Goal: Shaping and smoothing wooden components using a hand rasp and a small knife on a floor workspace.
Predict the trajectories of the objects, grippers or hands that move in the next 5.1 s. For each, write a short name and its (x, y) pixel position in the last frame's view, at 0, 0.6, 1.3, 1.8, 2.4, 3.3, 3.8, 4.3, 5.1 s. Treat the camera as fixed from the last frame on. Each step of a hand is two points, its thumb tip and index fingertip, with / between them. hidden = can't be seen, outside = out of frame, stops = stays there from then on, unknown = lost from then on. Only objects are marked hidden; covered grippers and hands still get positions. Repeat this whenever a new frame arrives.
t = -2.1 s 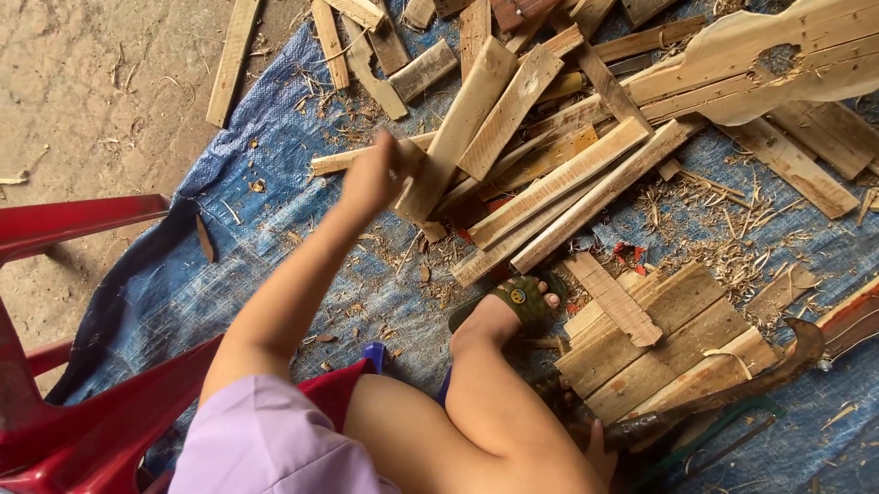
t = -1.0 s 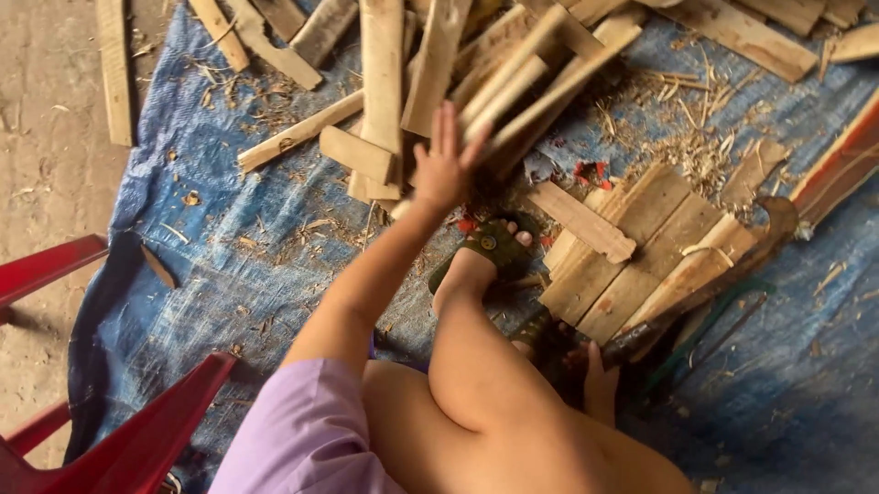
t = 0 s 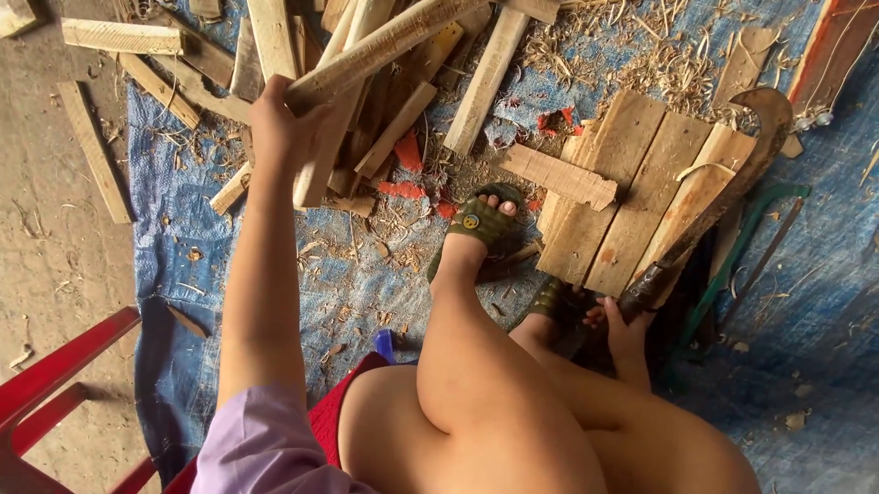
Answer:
curved billhook with long dark handle: (652, 279) (655, 274) (659, 272) (654, 272) (654, 265) (622, 291) (625, 266) (629, 278) (680, 296)
long pale wooden plank: (385, 48) (399, 50) (349, 56) (349, 56) (349, 56) (349, 56) (349, 56) (349, 56) (324, 1)
long pale wooden plank: (336, 103) (356, 104) (356, 104) (356, 104) (357, 73) (432, 49) stops
left hand: (330, 110)/(305, 92) (354, 118)/(320, 70) (400, 98)/(420, 68) (436, 85)/(422, 62) (360, 151)/(342, 94) (385, 195)/(360, 155) (356, 189)/(338, 153) (440, 221)/(457, 179) (330, 74)/(336, 42)
right hand: (608, 301)/(605, 297) (610, 293)/(599, 299) (609, 300)/(599, 300) (606, 303)/(596, 302) (598, 295)/(587, 297) (559, 277)/(556, 273) (574, 285)/(576, 281) (580, 287)/(591, 283) (599, 310)/(613, 302)

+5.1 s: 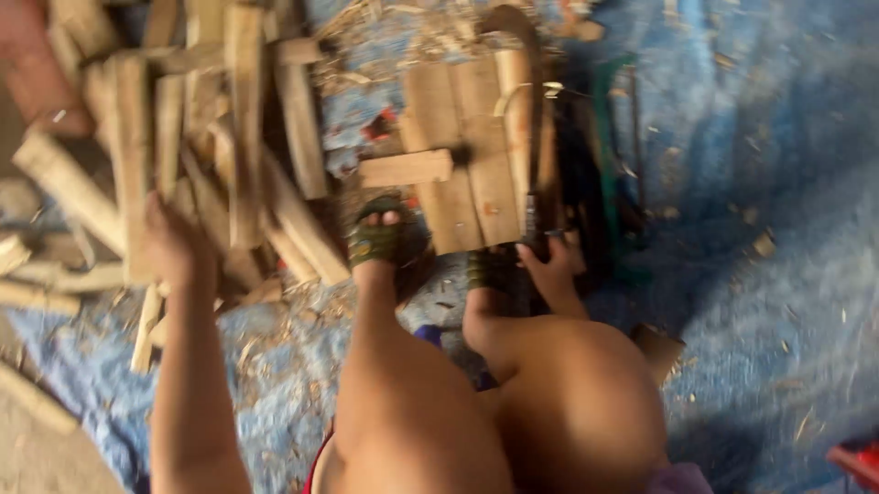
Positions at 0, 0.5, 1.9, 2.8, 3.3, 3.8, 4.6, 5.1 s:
curved billhook with long dark handle: (533, 206) (649, 167) (604, 199) stops
wooden-handled knife: hidden hidden (563, 127) (573, 151) (652, 148) (613, 141) (550, 137) (549, 146)
flat rectangular wooden slat with a gouged hole: hidden (480, 122) (464, 126) (457, 127) (455, 127) (470, 129) (476, 130) (476, 132)
short wooden slat with notched end: (407, 169) (374, 133) (365, 128) stops
long pale wooden plank: (133, 165) (97, 141) stops
left hand: (173, 214)/(156, 190) (423, 182)/(422, 139) (440, 204)/(438, 143) (436, 205)/(429, 144) (436, 204)/(428, 145) (446, 202)/(442, 144) (449, 204)/(449, 146) (451, 204)/(452, 147)
right hand: (522, 249)/(534, 233) (584, 212)/(593, 212) (552, 159)/(560, 151) (591, 182)/(601, 173) (726, 138)/(717, 151) (694, 138)/(675, 153) (561, 157)/(584, 143) (549, 156)/(576, 145)

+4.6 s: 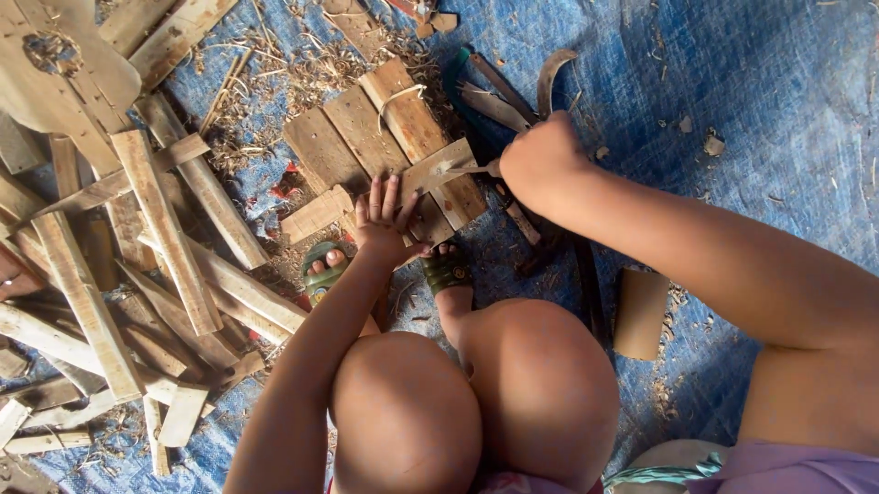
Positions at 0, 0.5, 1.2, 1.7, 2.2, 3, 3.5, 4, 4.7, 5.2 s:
wooden-handled knife: (497, 167) (504, 171) (475, 162) (479, 164) (474, 156) (470, 159) (471, 156) (478, 221) (484, 199) (480, 196)
flat rectangular wooden slat with a gouged hole: (434, 170) (435, 172) (432, 164) (430, 163) (429, 160) (429, 161) (416, 149) (420, 174) (428, 175) (429, 178)
left hand: (429, 250)/(414, 194) (431, 249)/(417, 194) (432, 250)/(416, 191) (432, 249)/(415, 191) (432, 254)/(415, 190) (432, 254)/(421, 191) (435, 254)/(423, 189) (421, 232)/(406, 202) (413, 217)/(411, 186) (417, 217)/(416, 188)
right hand: (514, 184)/(534, 162) (506, 182)/(534, 159) (496, 173)/(500, 153) (473, 167)/(517, 183) (487, 154)/(498, 144) (487, 160)/(506, 159) (479, 164)/(507, 155) (468, 228)/(489, 218) (482, 203)/(497, 194) (478, 200)/(499, 196)

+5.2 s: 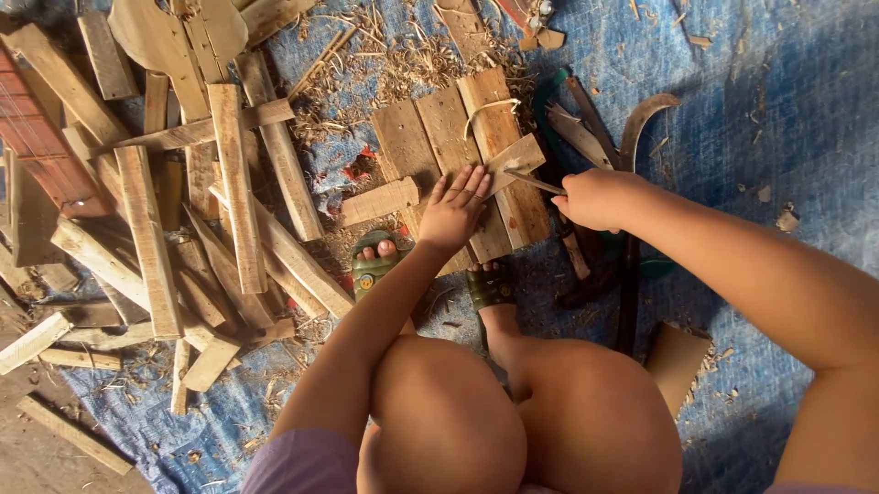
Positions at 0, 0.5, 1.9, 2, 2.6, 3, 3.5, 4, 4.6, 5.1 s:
wooden-handled knife: (563, 192) (549, 190) (545, 195) (553, 179) (557, 186) (539, 187) (564, 183) (558, 152) (570, 143) (558, 181)
flat rectangular wooden slat with a gouged hole: (507, 166) (508, 162) (506, 150) (508, 148) (509, 146) (500, 136) (503, 135) (509, 141) stops
left hand: (486, 205)/(492, 175) (482, 203)/(492, 173) (482, 196)/(491, 163) (484, 195)/(491, 164) (485, 196)/(491, 163) (486, 194)/(487, 157) (485, 193)/(488, 157) (489, 195)/(493, 160) stops
right hand: (562, 196)/(580, 195) (532, 181)/(559, 202) (531, 184)/(540, 215) (550, 183)/(564, 195) (551, 175)/(557, 212) (542, 203)/(551, 201) (562, 188)/(580, 192) (567, 149)/(596, 157) (574, 151)/(600, 150) (557, 181)/(578, 203)

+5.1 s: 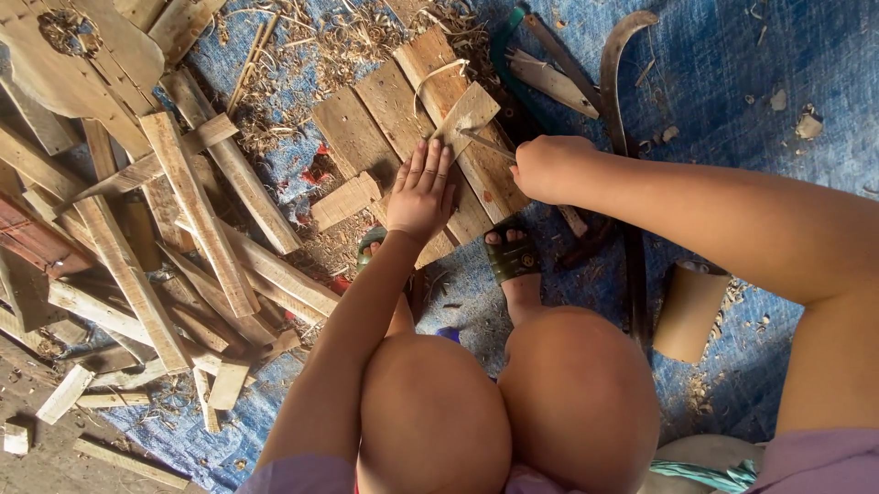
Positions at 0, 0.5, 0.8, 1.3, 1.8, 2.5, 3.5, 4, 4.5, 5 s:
wooden-handled knife: (516, 159) (499, 175) (496, 182) (528, 171) (516, 142) (521, 108) (480, 148) (533, 176) (529, 155) (519, 153)
right hand: (515, 160)/(542, 179) (493, 196)/(514, 197) (491, 198)/(510, 197) (525, 183)/(550, 184) (545, 140)/(551, 134) (563, 92)/(560, 84) (488, 162)/(492, 160) (535, 189)/(541, 179) (541, 159)/(550, 153) (521, 163)/(539, 144)

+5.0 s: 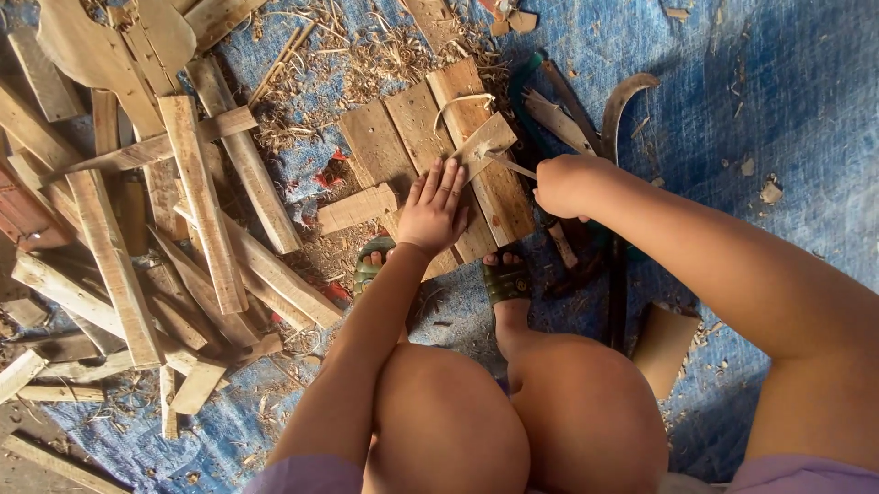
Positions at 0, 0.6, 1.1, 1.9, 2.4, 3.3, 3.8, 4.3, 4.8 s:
wooden-handled knife: (538, 177) (526, 164) (527, 154) (538, 165) (531, 181) (533, 212) (539, 201) (530, 224) (515, 223)
flat rectangular wooden slat with a gouged hole: (479, 148) (483, 151) (487, 156) (485, 153) (473, 148) (481, 181) (482, 180) (477, 166) (477, 167)
left hand: (467, 207)/(464, 168) (467, 210)/(466, 168) (477, 242)/(468, 174) (471, 247)/(469, 174) (469, 261)/(481, 195) (441, 248)/(460, 201) (446, 250)/(462, 203) (449, 246)/(460, 193) (450, 244)/(460, 194)
right hand: (541, 186)/(557, 170) (550, 164)/(564, 169) (564, 160)/(566, 164) (555, 163)/(575, 184) (527, 193)/(550, 215) (544, 218)/(556, 208) (548, 214)/(560, 199) (524, 233)/(538, 228) (502, 224)/(510, 224)

